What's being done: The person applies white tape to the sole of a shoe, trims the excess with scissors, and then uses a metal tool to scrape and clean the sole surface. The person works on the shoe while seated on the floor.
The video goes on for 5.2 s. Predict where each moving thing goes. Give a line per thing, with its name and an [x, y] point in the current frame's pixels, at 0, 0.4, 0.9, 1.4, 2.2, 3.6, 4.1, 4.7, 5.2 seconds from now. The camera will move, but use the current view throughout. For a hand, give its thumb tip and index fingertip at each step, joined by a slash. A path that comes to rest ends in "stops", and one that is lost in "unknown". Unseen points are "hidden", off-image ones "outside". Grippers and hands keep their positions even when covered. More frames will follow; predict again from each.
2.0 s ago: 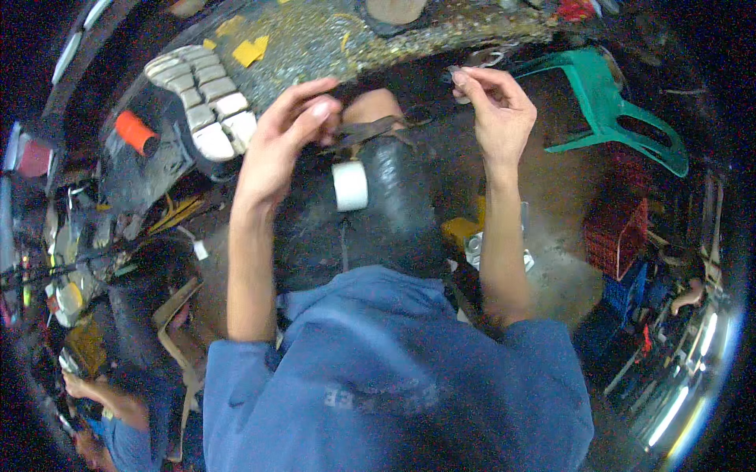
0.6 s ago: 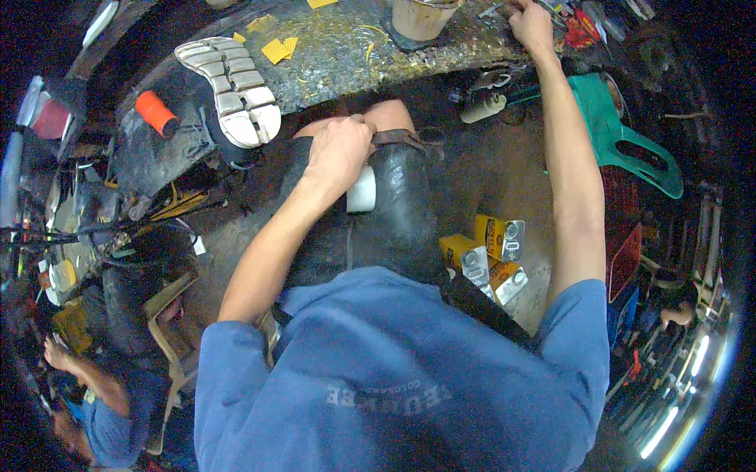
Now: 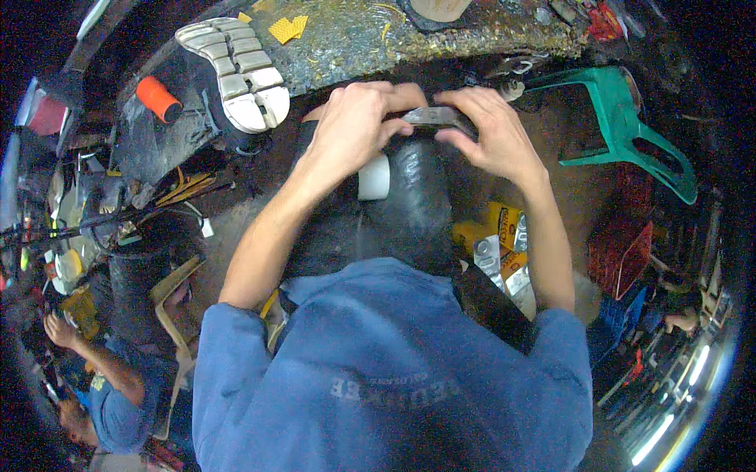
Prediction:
white tape roll: [374, 177] [374, 177] [375, 172] [375, 172] [375, 172] [359, 156] [357, 142] [398, 120] [402, 142]
large dark metal scissors: [439, 117] [604, 62] hidden hidden hidden hidden hidden hidden hidden
left hand: [407, 131]/[410, 111] [363, 129]/[367, 119] [363, 136]/[363, 119] [367, 149]/[358, 133] [361, 157]/[357, 146] [315, 148]/[272, 149] [314, 152]/[271, 155] [244, 95]/[182, 109] [226, 106]/[192, 109]
right hand: [447, 130]/[444, 97] [588, 73]/[595, 72] outside [441, 80]/[438, 74] [444, 94]/[446, 90] [359, 169]/[374, 137] [358, 153]/[350, 119] [386, 109]/[387, 104] [384, 130]/[383, 122]

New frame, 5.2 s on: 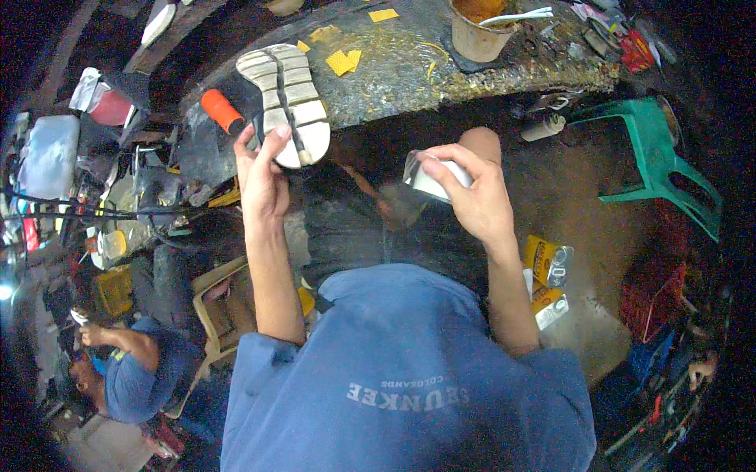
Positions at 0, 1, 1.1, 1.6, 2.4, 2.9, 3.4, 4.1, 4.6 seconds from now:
black shoe with white sole: [285, 104] [343, 162] [344, 162] [347, 162] [350, 166] [345, 169] [348, 174] [357, 176] [345, 174]
white tape roll: [438, 177] [407, 180] [407, 179] [403, 178] [397, 185] [400, 188] [405, 190] [412, 196] [408, 190]
left hand: [287, 129]/[254, 125] [354, 213]/[312, 162] [355, 213]/[312, 163] [360, 212]/[317, 162] [366, 198]/[328, 166] [359, 201]/[323, 165] [359, 210]/[325, 165] [365, 209]/[335, 167] [352, 205]/[328, 162]
right hand: [426, 164]/[426, 156] [374, 186]/[395, 175] [373, 185]/[395, 173] [373, 183]/[394, 172] [365, 191]/[390, 180] [378, 190]/[386, 176] [381, 201]/[390, 174] [386, 202]/[394, 171] [381, 204]/[386, 172]

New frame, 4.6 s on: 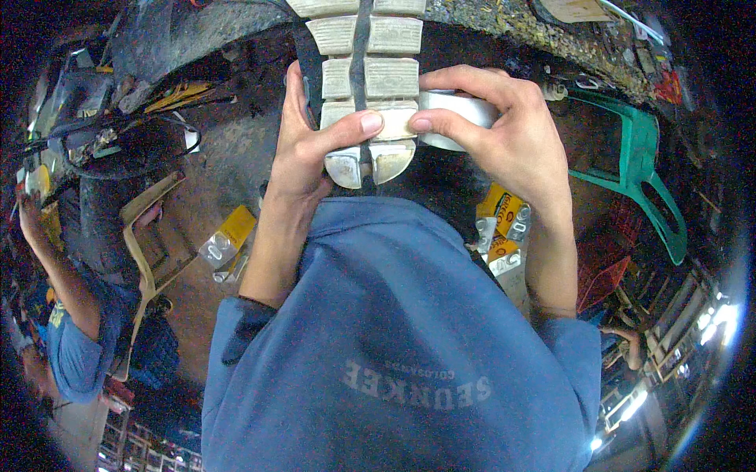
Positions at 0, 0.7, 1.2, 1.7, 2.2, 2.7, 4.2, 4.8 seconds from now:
black shoe with white sole: [361, 74] [364, 62] [371, 65] [369, 67] [369, 99] [384, 126] [398, 139] [398, 139]
white tape roll: [457, 119] [457, 113] [467, 117] [456, 121] [455, 150] [474, 176] [477, 183] [480, 174]
left hand: [377, 120]/[337, 54] [381, 110]/[344, 49] [387, 117]/[355, 51] [382, 121]/[345, 57] [398, 179]/[343, 129] [409, 190]/[373, 152] [463, 178]/[452, 163] [469, 166]/[457, 154]
right hand: [418, 127]/[426, 87] [432, 114]/[434, 84] [436, 114]/[447, 92] [433, 111]/[444, 102] [460, 158]/[458, 139] [473, 179]/[472, 161] [512, 154]/[534, 127] [609, 30]/[612, 37]

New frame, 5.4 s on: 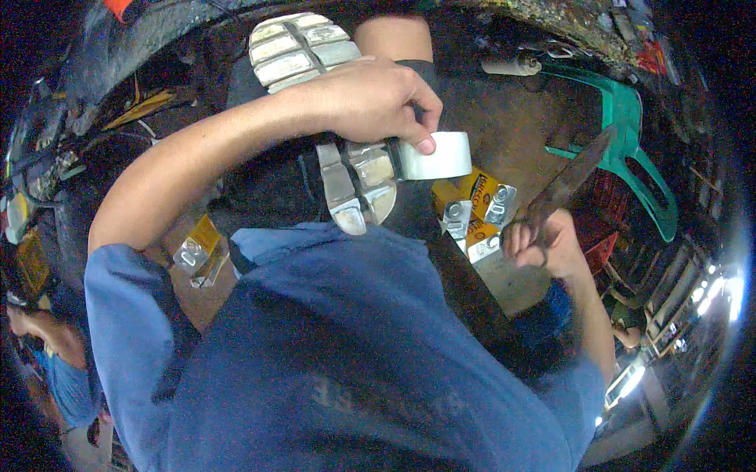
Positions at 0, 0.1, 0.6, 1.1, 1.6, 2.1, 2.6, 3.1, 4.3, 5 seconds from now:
white tape roll: [436, 155] [437, 153] [436, 154] [439, 150] [439, 151] [440, 152] [454, 129] [453, 119] [435, 59] [435, 31]
large dark metal scissors: [555, 198] [510, 231] [430, 242] [415, 219] [414, 219] [414, 218] [414, 214] [422, 206] outside hidden
left hand: [428, 152]/[416, 134] [428, 146]/[417, 128] [426, 147]/[416, 130] [427, 145]/[416, 128] [430, 146]/[417, 130] [432, 144]/[420, 129] [443, 132]/[428, 121] [440, 123]/[428, 117] [418, 57]/[414, 61] [424, 48]/[408, 47]
right hand: [514, 265]/[528, 252] [506, 276]/[514, 265] [443, 306]/[433, 266] [424, 285]/[414, 250] [428, 286]/[413, 259] [413, 282]/[418, 266] [415, 276]/[423, 263] [421, 265]/[428, 250] outside [451, 79]/[454, 72]

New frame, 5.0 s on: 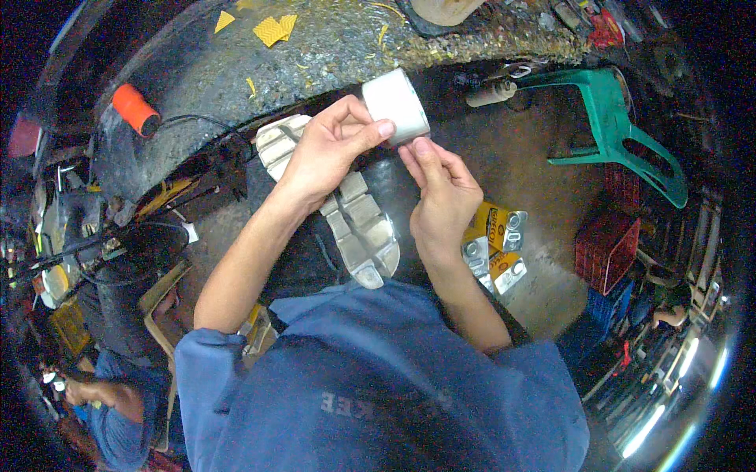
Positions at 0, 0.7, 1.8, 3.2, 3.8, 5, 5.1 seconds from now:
left hand: [389, 128]/[377, 129] [394, 143]/[379, 136] [391, 139]/[370, 141] [394, 142]/[375, 142] [390, 138]/[371, 139] [388, 134]/[368, 117] [388, 134]/[364, 110]
right hand: [421, 144]/[424, 135] [419, 154]/[415, 153] [415, 145]/[412, 139] [417, 152]/[415, 145] [426, 143]/[424, 135] stops

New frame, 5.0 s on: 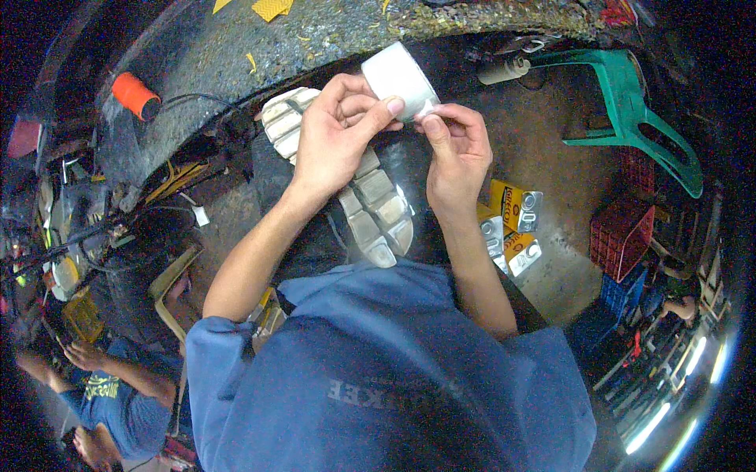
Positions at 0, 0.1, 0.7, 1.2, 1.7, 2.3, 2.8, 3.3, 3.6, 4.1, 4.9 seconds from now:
black shoe with white sole: [348, 181] [348, 181] [348, 181] [348, 181] [348, 181] [348, 181] [341, 171] [343, 174] [332, 184] [329, 193] [380, 218]
white tape roll: [399, 83] [398, 83] [398, 86] [396, 96] [405, 101] [565, 37] outside hidden hidden hidden hidden
left hand: [396, 105]/[375, 88] [396, 105]/[370, 82] [405, 122]/[406, 106] [397, 116]/[389, 113] [408, 123]/[400, 113] [414, 147]/[413, 129] [398, 151]/[398, 137] [310, 178]/[290, 157] [360, 252]/[314, 203] [389, 262]/[320, 204] [353, 246]/[352, 173]
right hand: [426, 120]/[435, 107] [428, 120]/[438, 106] [429, 119]/[437, 102] [463, 129]/[472, 118] [409, 141]/[419, 117] [555, 58]/[562, 54] outside [397, 140]/[382, 148] [388, 157]/[370, 161] [385, 260]/[384, 147] [430, 243]/[371, 145]

